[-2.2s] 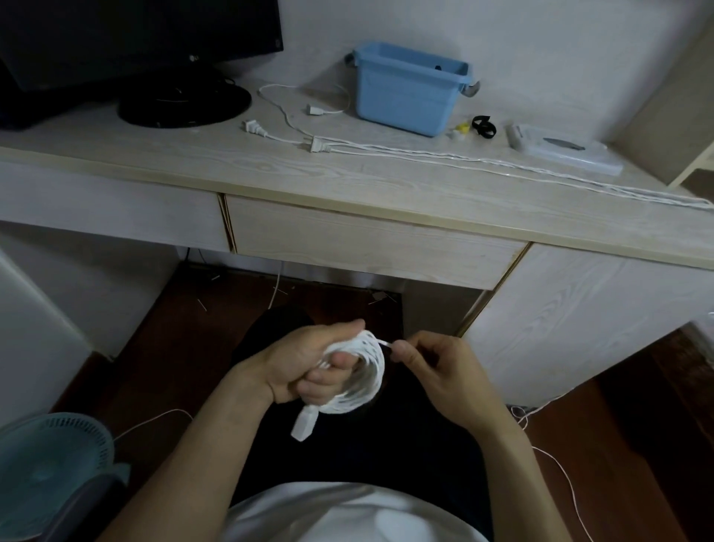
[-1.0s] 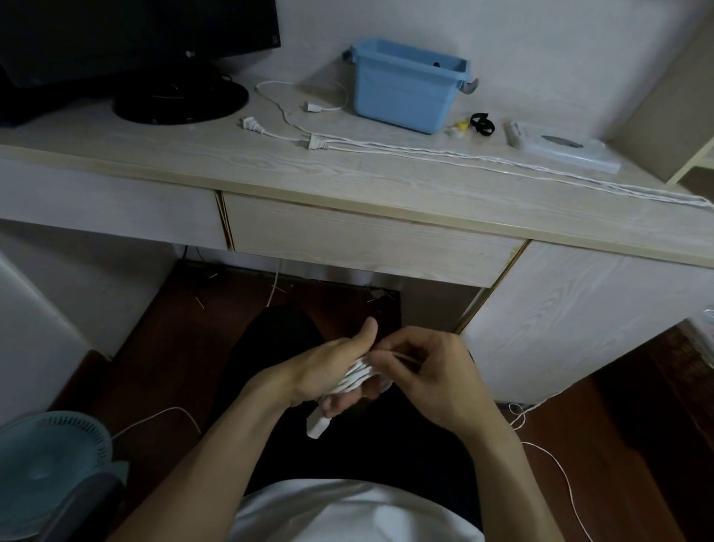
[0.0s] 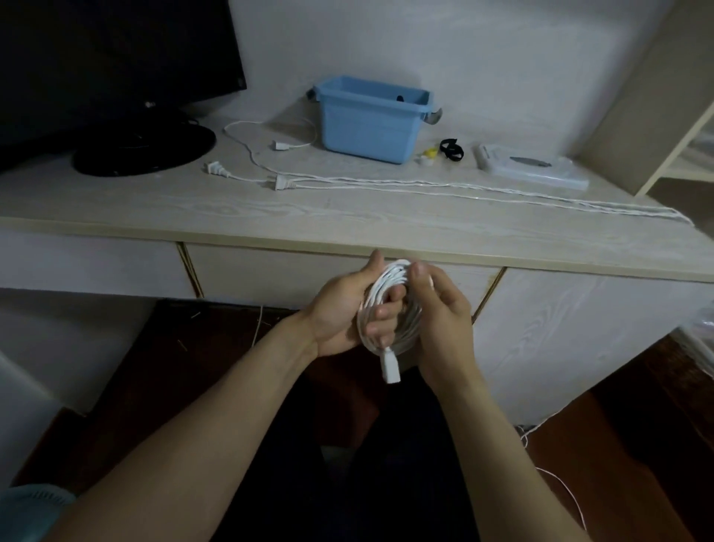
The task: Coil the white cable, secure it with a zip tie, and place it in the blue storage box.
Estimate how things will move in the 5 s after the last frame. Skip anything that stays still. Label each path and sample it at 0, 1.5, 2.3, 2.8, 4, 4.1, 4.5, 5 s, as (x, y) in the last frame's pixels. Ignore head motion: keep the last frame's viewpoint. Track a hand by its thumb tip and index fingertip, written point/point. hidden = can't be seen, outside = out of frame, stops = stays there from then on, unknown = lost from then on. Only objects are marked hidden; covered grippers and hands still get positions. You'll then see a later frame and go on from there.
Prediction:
coiled white extension cable: (389, 308) (385, 147) (383, 145) (385, 132) (369, 130) (370, 131) (377, 131) (384, 139)
black cable tie strap: (452, 152) (452, 152) (451, 149) (421, 114) (409, 180) (404, 181) (410, 178) (404, 162)
left hand: (384, 252)/(398, 301) (368, 123)/(372, 139) (367, 122)/(372, 137) (389, 103)/(385, 127) (380, 123)/(382, 128) (383, 128)/(384, 130) (391, 138)/(393, 141) (397, 137)/(398, 142)
right hand: (415, 265)/(396, 272) (418, 163)/(422, 163) (447, 159)/(445, 159) (431, 90)/(429, 92) (389, 136)/(385, 141) (388, 139)/(388, 149) (398, 141)/(400, 148) (399, 136)/(392, 142)

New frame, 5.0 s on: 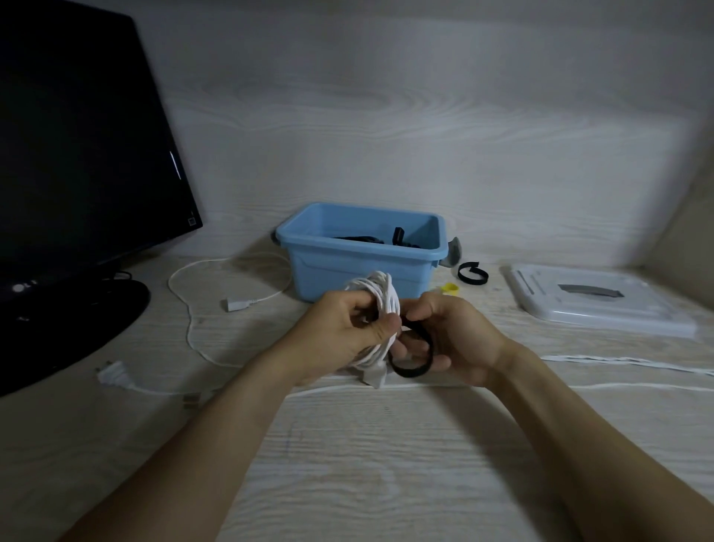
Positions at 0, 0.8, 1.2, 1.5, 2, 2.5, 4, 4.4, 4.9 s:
coiled white extension cable: (377, 317) (376, 293) (369, 293) (374, 295) (373, 298) (373, 313) (370, 309) (367, 319) (379, 320)
black cable tie strap: (413, 348) (407, 337) (400, 335) (407, 341) (417, 334) (415, 348) (366, 312) (374, 307) (374, 307)
left hand: (398, 321)/(400, 315) (402, 312)/(398, 302) (389, 305)/(393, 309) (384, 302)/(387, 330) (395, 322)/(397, 336) (404, 349)/(399, 357) (364, 319)/(357, 309) (371, 313)/(351, 304) (369, 319)/(373, 305)
right hand: (400, 317)/(391, 332) (388, 303)/(384, 315) (393, 305)/(389, 324) (392, 310)/(393, 324) (402, 311)/(405, 340) (391, 312)/(403, 349) (378, 317)/(383, 313) (385, 310)/(381, 308) (390, 302)/(384, 308)

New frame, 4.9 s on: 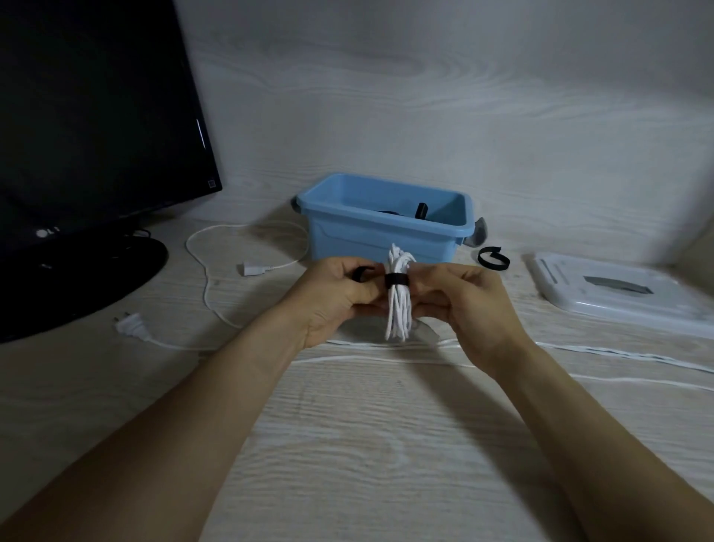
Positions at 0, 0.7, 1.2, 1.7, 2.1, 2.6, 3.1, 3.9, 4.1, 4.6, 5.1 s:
coiled white extension cable: (398, 293) (390, 288) (385, 284) (391, 279) (398, 290) (383, 301) (384, 303) (403, 328) (402, 332) (410, 333) (387, 312)
black cable tie strap: (395, 278) (403, 272) (401, 276) (399, 273) (403, 267) (395, 272) (399, 283) (418, 295) (415, 308) (422, 318) (386, 288)
left hand: (388, 291)/(393, 277) (397, 284)/(393, 283) (390, 279)/(372, 274) (389, 282)/(393, 275) (391, 263)/(402, 286) (383, 254)/(397, 291) (398, 257)/(380, 297) (421, 312)/(416, 321) (421, 321)/(417, 326) (427, 331)/(415, 299) (390, 275)/(369, 303)
right hand: (411, 274)/(404, 281) (405, 277)/(394, 269) (401, 284)/(397, 279) (399, 290)/(399, 274) (416, 281)/(404, 268) (413, 286)/(407, 275) (409, 276)/(408, 271) (416, 288)/(410, 273) (412, 292)/(414, 256) (412, 302)/(423, 289) (402, 314)/(391, 280)

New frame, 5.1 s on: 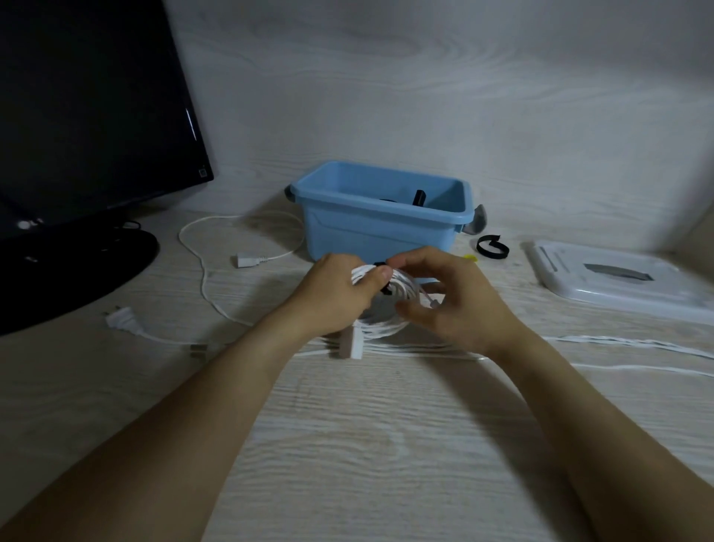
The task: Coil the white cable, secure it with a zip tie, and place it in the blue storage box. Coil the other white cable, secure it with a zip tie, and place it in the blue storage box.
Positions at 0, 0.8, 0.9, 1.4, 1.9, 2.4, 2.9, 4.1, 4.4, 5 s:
coiled white extension cable: (385, 302) (403, 331) (412, 327) (376, 157) (384, 176) (369, 180) stops
black cable tie strap: (384, 277) (364, 203) (362, 192) (347, 137) (371, 169) (389, 193) stops
white cable with socket end: (234, 321) (234, 321) (234, 321) (234, 321) (234, 321) (351, 333) (355, 266) (440, 234) (428, 239) (425, 161)
left hand: (387, 264)/(366, 293) (412, 277)/(420, 291) (411, 274)/(413, 298) (325, 124)/(358, 154) (387, 194)/(376, 184) (327, 335)/(329, 329) (275, 278)/(270, 285) (312, 259)/(312, 280) (285, 221)/(290, 236) (223, 178)/(239, 200)
right hand: (401, 304)/(389, 269) (399, 297)/(405, 278) (407, 290)/(404, 275) (481, 229)/(435, 267) (450, 239)/(424, 289) (377, 327)/(373, 328) (443, 246)/(451, 258) (605, 204)/(577, 222) (542, 197)/(525, 211) (518, 208)/(537, 234)

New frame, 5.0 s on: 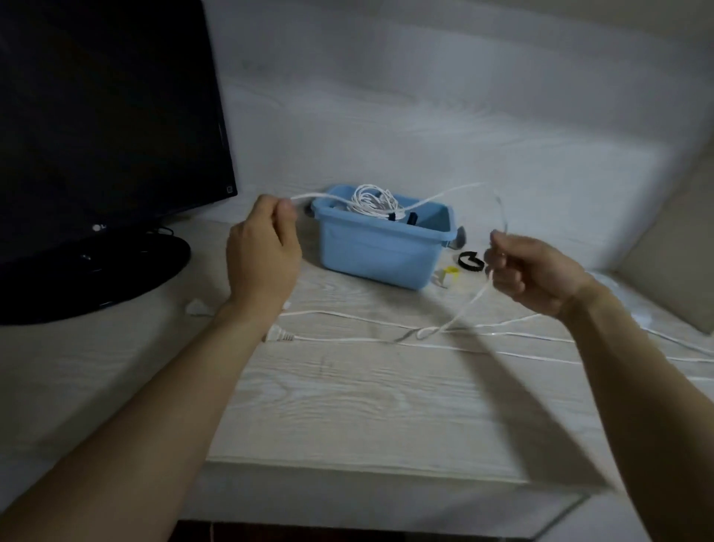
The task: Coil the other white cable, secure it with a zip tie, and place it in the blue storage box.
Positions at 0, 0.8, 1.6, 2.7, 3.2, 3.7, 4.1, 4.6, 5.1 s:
white cable with socket end: (430, 199) outside (508, 161) (420, 346) stops
white cable with two-prong plug: (457, 349) (457, 349) (457, 349) (390, 373) (486, 339) (556, 376) (517, 416) (464, 398) (432, 470)
left hand: (282, 201)/(286, 217) (367, 191)/(340, 246) (191, 144)/(152, 129) (324, 364)/(321, 368) (280, 324)/(297, 307) (290, 324)/(277, 332) (337, 381)/(337, 403) outside outside
right hand: (490, 231)/(502, 250) outside outside/(707, 177) (465, 405)/(452, 405) outside outside outside outside outside

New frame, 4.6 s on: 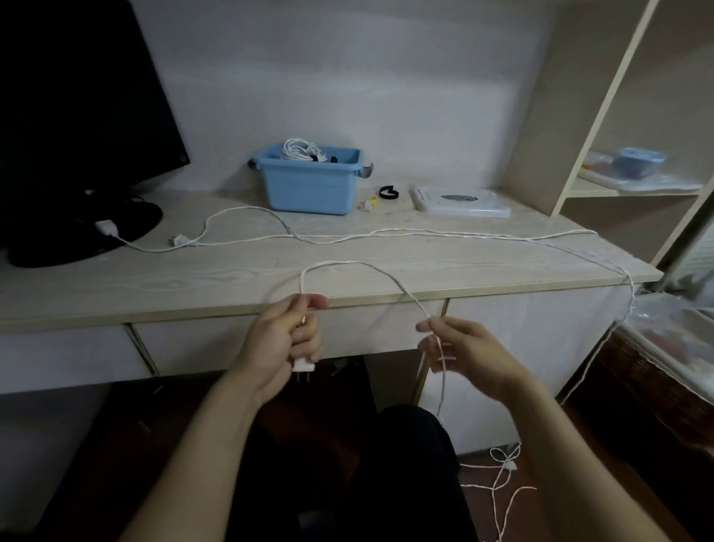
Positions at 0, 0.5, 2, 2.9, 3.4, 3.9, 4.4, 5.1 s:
white cable with two-prong plug: (374, 268) (367, 324) (339, 408) (342, 447) (339, 437) (288, 407) (322, 435) (339, 428)
left hand: (307, 297)/(328, 307) (321, 376)/(339, 377) (315, 385)/(321, 390) (355, 412)/(356, 468) (342, 406)/(334, 434) (248, 386)/(257, 391) (336, 415)/(350, 418) (338, 393)/(345, 428)
right hand: (430, 321)/(420, 338) (416, 403)/(411, 387) (355, 420)/(344, 425) (348, 436)/(358, 432) (359, 413)/(347, 433) (371, 430)/(367, 434) (344, 493)/(338, 500) (371, 402)/(357, 430)

